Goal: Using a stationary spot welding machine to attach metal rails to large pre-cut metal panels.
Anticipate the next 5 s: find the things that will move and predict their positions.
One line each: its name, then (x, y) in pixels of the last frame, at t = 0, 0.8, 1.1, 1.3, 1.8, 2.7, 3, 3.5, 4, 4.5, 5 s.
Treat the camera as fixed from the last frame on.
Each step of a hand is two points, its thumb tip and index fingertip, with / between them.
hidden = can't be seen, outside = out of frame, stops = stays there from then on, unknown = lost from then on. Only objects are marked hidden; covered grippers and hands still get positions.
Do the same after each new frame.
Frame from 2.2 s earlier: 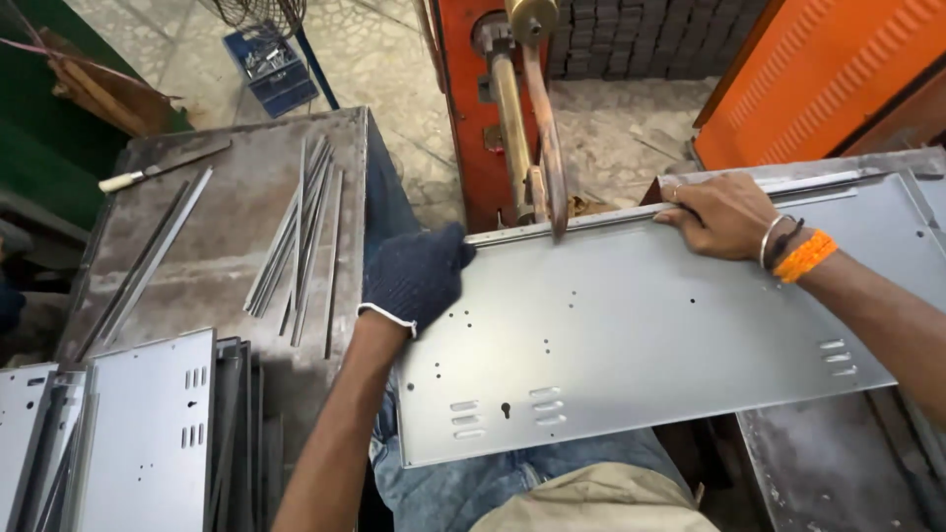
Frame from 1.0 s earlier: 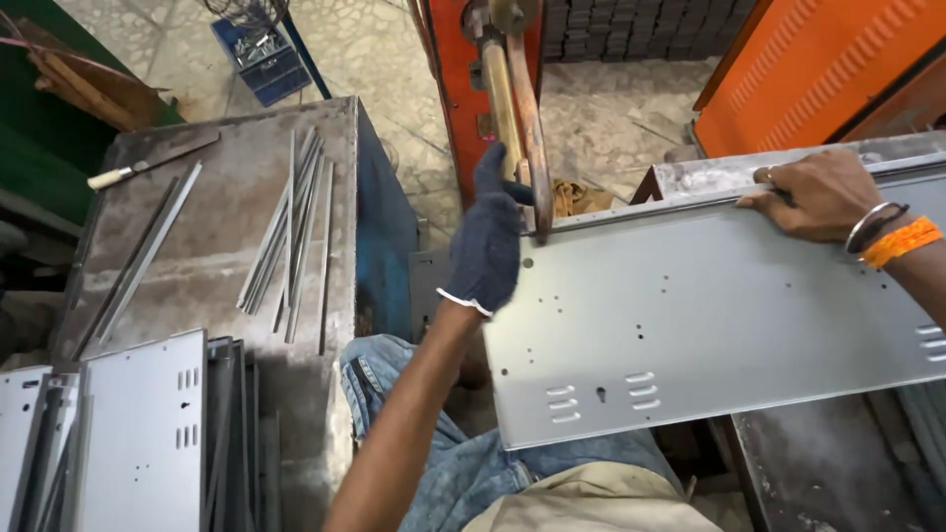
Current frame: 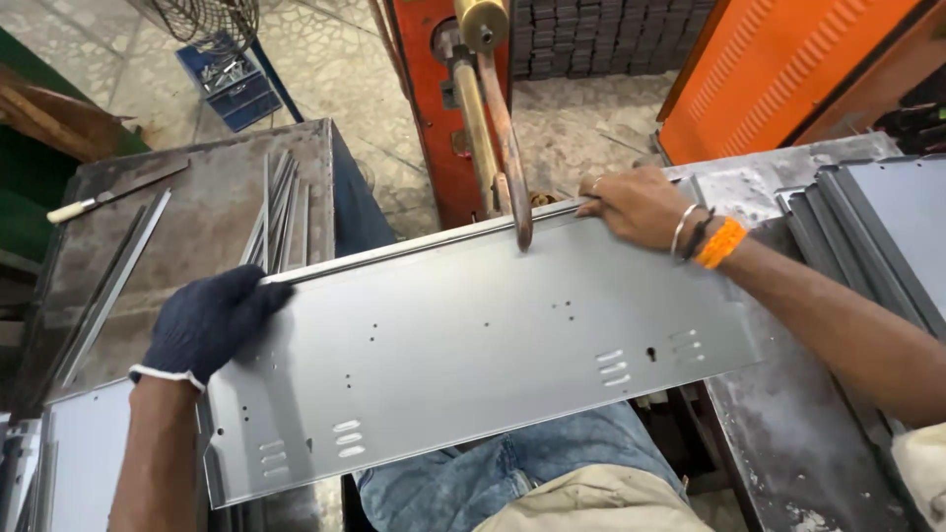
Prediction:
grey louvered metal panel: (480, 337) (461, 358) (469, 358) (448, 358) (352, 403) (444, 410) (493, 415) (497, 417) (486, 423) (324, 483) outside
long flat metal strip: (466, 232) (433, 260) (441, 258) (413, 261) (333, 287) (410, 319) (453, 339) (465, 345) (703, 357) (500, 325) (435, 358)
thin metal rail: (466, 239) (433, 267) (441, 265) (412, 268) (333, 295) (409, 326) (452, 346) (457, 354) (445, 358) (278, 453) outside
left hand: (288, 297)/(269, 290) (480, 253)/(478, 241) (481, 255)/(483, 240) (472, 249)/(465, 247) (386, 285)/(371, 287) (452, 317)/(439, 315) (496, 333)/(487, 328) (507, 345)/(496, 334) (489, 357)/(481, 335) (333, 374)/(332, 379) outside
right hand: (583, 210)/(590, 203) (565, 226)/(565, 216) (568, 227)/(575, 219) (556, 225)/(561, 216) (547, 250)/(531, 223) (583, 295)/(565, 248) (575, 327)/(567, 292) (528, 349)/(532, 315) (785, 384)/(797, 386) (572, 383)/(581, 394) (508, 395)/(507, 388)

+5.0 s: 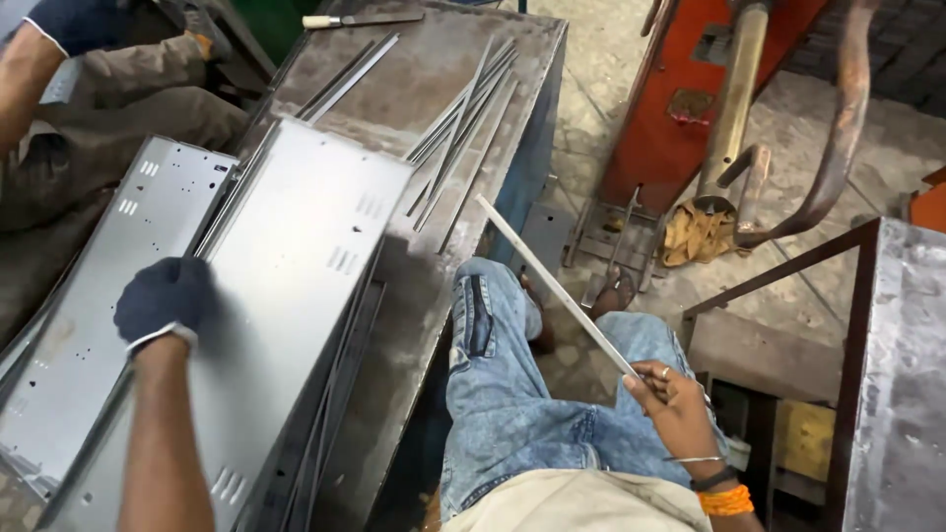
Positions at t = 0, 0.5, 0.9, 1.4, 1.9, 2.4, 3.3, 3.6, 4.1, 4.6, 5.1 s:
grey louvered metal panel: (248, 325) (346, 249) stops
grey louvered metal panel: outside outside outside outside outside outside outside (922, 288) (913, 258) (863, 247) (796, 245)
long flat metal strip: (573, 307) (606, 316) (741, 358) outside outside outside outside outside (877, 216) (867, 152) (851, 157)
left hand: (196, 260)/(192, 272) (404, 257)/(377, 243) (752, 340)/(758, 354) (924, 462)/(914, 465) (929, 469)/(917, 474) outside (754, 338)/(750, 297) (657, 220)/(644, 187) (615, 199)/(629, 93) (632, 134)/(634, 103) (559, 56)/(561, 27)
right hand: (628, 382)/(627, 374) (657, 389)/(662, 381) (757, 432)/(785, 434) outside outside outside outside outside (850, 218)/(875, 211) (834, 149)/(840, 146) (853, 166)/(856, 156)

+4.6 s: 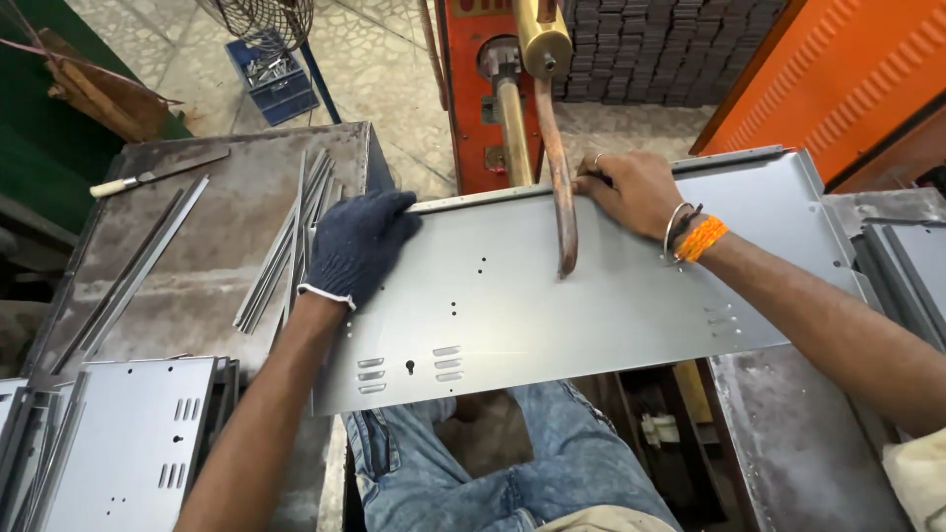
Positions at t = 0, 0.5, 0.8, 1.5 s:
grey louvered metal panel: (579, 281) (565, 275) (552, 268) (557, 278)
thin metal rail: hidden hidden (311, 318) (332, 393)
left hand: (418, 225)/(410, 198) (326, 183)/(319, 157) (298, 306)/(294, 307) (341, 419)/(326, 407)
right hand: (575, 183)/(581, 177) (597, 189)/(597, 179) (613, 196)/(616, 187) (611, 198)/(614, 189)

